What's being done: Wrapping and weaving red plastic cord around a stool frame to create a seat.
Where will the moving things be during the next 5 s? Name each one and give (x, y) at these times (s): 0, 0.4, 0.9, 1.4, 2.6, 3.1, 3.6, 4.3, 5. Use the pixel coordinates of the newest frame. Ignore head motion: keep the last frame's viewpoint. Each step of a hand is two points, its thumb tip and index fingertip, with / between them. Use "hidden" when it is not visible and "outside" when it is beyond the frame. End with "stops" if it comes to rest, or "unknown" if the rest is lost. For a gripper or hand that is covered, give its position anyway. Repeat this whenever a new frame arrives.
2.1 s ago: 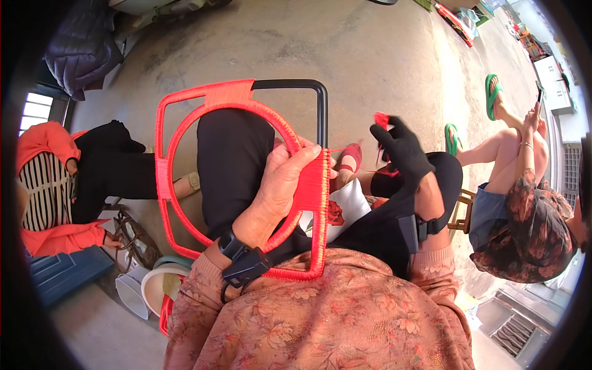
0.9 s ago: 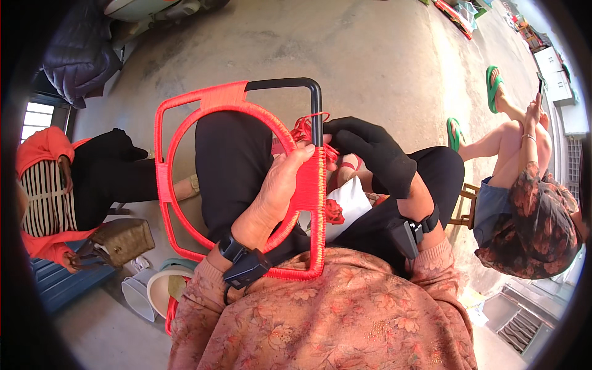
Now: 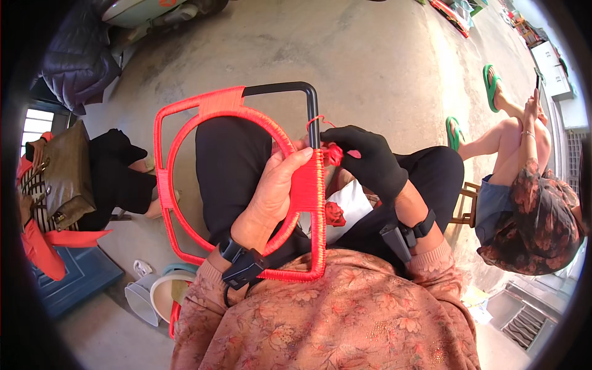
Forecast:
bundle of red plastic cord: (331, 154) (429, 147) (372, 150) (332, 151) (295, 137) (441, 157) (349, 167) (344, 151) (365, 171)
left hand: (306, 149)/(315, 143) (305, 148)/(308, 146) (310, 149)/(310, 145) (311, 153)/(313, 150) (305, 149)/(306, 138) (306, 147)/(307, 148) (307, 144)/(309, 140) (310, 148)/(311, 154) (327, 160)/(326, 166)
right hand: (337, 153)/(329, 136) (452, 139)/(440, 126) (365, 137)/(350, 127) (321, 149)/(316, 158) (302, 146)/(307, 119) (457, 132)/(447, 129) (340, 162)/(333, 168) (322, 141)/(329, 156) (366, 142)/(354, 157)

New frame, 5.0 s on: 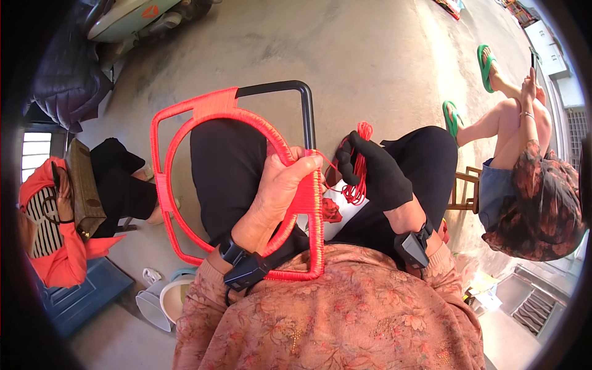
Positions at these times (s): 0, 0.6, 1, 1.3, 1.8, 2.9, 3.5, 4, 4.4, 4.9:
black metal stool frame partly wrapped in red cord: (236, 181) (268, 197) (341, 144) (307, 100) (310, 142) (315, 127) (311, 124) (319, 134) (318, 137) (298, 140)
bundle of red plastic cord: (359, 165) (440, 184) (441, 187) (443, 194) (443, 206) (261, 216) (308, 129) (424, 228) (350, 176) (323, 179)
left hand: (318, 157)/(318, 162) (337, 167)/(336, 175) (382, 199)/(373, 132) (350, 170)/(332, 102) (329, 167)/(322, 151) (251, 240)/(267, 224) (292, 149)/(292, 138) (320, 212)/(334, 211) (260, 195)/(276, 192) (273, 227)/(278, 229)
right hand: (357, 135)/(346, 152) (444, 156)/(430, 153) (446, 164)/(433, 160) (448, 173)/(436, 168) (454, 183)/(441, 173) (340, 219)/(298, 162) (313, 134)/(309, 115) (433, 177)/(424, 158) (339, 173)/(338, 147) (313, 174)/(310, 160)

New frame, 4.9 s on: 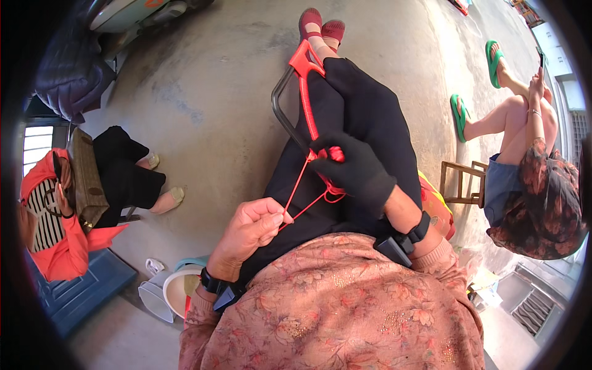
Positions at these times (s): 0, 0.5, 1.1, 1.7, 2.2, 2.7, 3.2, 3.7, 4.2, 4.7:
bundle of red plastic cord: (334, 166) (342, 111) (250, 220) (212, 189) (291, 169) (239, 119) (319, 132) (331, 103) (372, 182) (326, 160)
left hand: (282, 215)/(287, 217) (290, 133)/(295, 110) (259, 223)/(261, 221) (184, 172)/(200, 163) (304, 165)/(297, 143) (241, 135)/(237, 114) (299, 143)/(298, 136) (290, 134)/(291, 130) (250, 179)/(270, 186) (215, 206)/(222, 196)
right hand: (323, 160)/(321, 147) (348, 95)/(350, 84) (351, 149)/(349, 112) (333, 197)/(332, 195) (341, 200)/(339, 199) (360, 118)/(354, 116) (319, 129)/(316, 123) (331, 114)/(330, 109) (364, 173)/(353, 166) (311, 159)/(312, 146)

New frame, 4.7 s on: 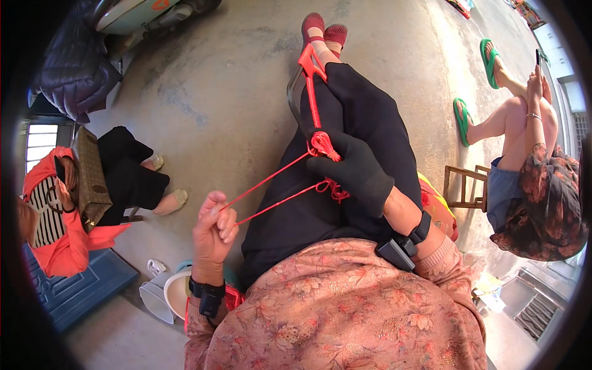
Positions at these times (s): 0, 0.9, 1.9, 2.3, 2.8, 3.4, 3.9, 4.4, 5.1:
bundle of red plastic cord: (327, 162) (370, 118) (237, 247) (173, 184) (300, 168) (320, 116) (404, 210) (338, 170) (271, 135)
left hand: (216, 207)/(224, 196) (259, 138)/(272, 119) (191, 257)/(214, 234) (148, 192)/(160, 169) (312, 158)/(300, 149) (290, 141)/(288, 130) (247, 172)/(272, 176) (259, 234)/(268, 239) (259, 135)/(270, 129)
right hand: (311, 160)/(313, 148) (370, 107)/(372, 98) (309, 159)/(288, 129) (366, 187)/(354, 184) (390, 239)/(371, 224) (346, 136)/(338, 118) (403, 194)/(392, 176) (325, 156)/(327, 147) (337, 124)/(338, 102)

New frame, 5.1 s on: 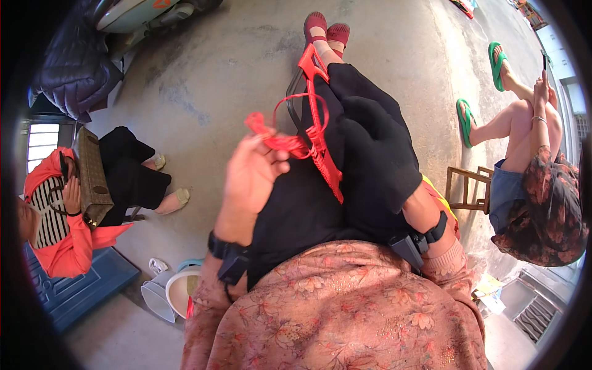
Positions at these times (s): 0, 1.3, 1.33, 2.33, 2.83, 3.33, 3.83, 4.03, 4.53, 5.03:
bundle of red plastic cord: (276, 138) (254, 122) (260, 121) (415, 186) (331, 169) (304, 133) (250, 234) (218, 289) (300, 155) (301, 157)
left hand: (264, 138)/(274, 132) (246, 128)/(247, 118) (250, 127)/(249, 117) (259, 175)/(283, 176) (263, 213)/(276, 220) (301, 142)/(304, 126) (249, 249)/(257, 236) (219, 300)/(230, 286) (318, 162)/(307, 150) (288, 142)/(290, 139)
right hand: (343, 128)/(344, 106) (367, 119)/(355, 104) (354, 125)/(346, 115) (400, 175)/(390, 158) (320, 155)/(325, 146) (318, 128)/(314, 114) (322, 155)/(314, 121) (299, 201)/(285, 190) (339, 198)/(332, 196) (337, 137)/(325, 126)

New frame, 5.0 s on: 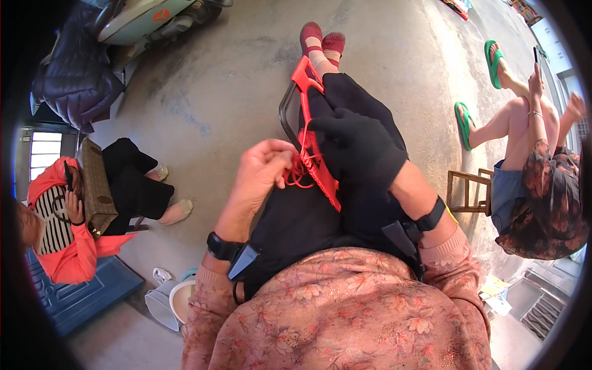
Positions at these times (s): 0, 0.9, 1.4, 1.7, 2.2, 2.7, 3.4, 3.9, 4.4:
bundle of red plastic cord: (298, 166) (340, 183) (330, 188) (323, 189) (323, 189) (321, 188) (367, 177) (406, 118) (288, 149)
left hand: (285, 152)/(287, 149) (276, 181)/(292, 183) (276, 166)/(286, 158) (290, 162)/(295, 152) (301, 175)/(302, 175) (310, 181)/(301, 193) (288, 197)/(298, 208) (260, 166)/(274, 144) (276, 149)/(283, 147)
right hand: (331, 146)/(320, 136) (323, 175)/(324, 156) (316, 194)/(328, 167) (313, 196)/(325, 172) (312, 196)/(327, 172) (315, 192)/(327, 173) (385, 179)/(372, 162) (429, 93)/(415, 90) (337, 148)/(336, 127)

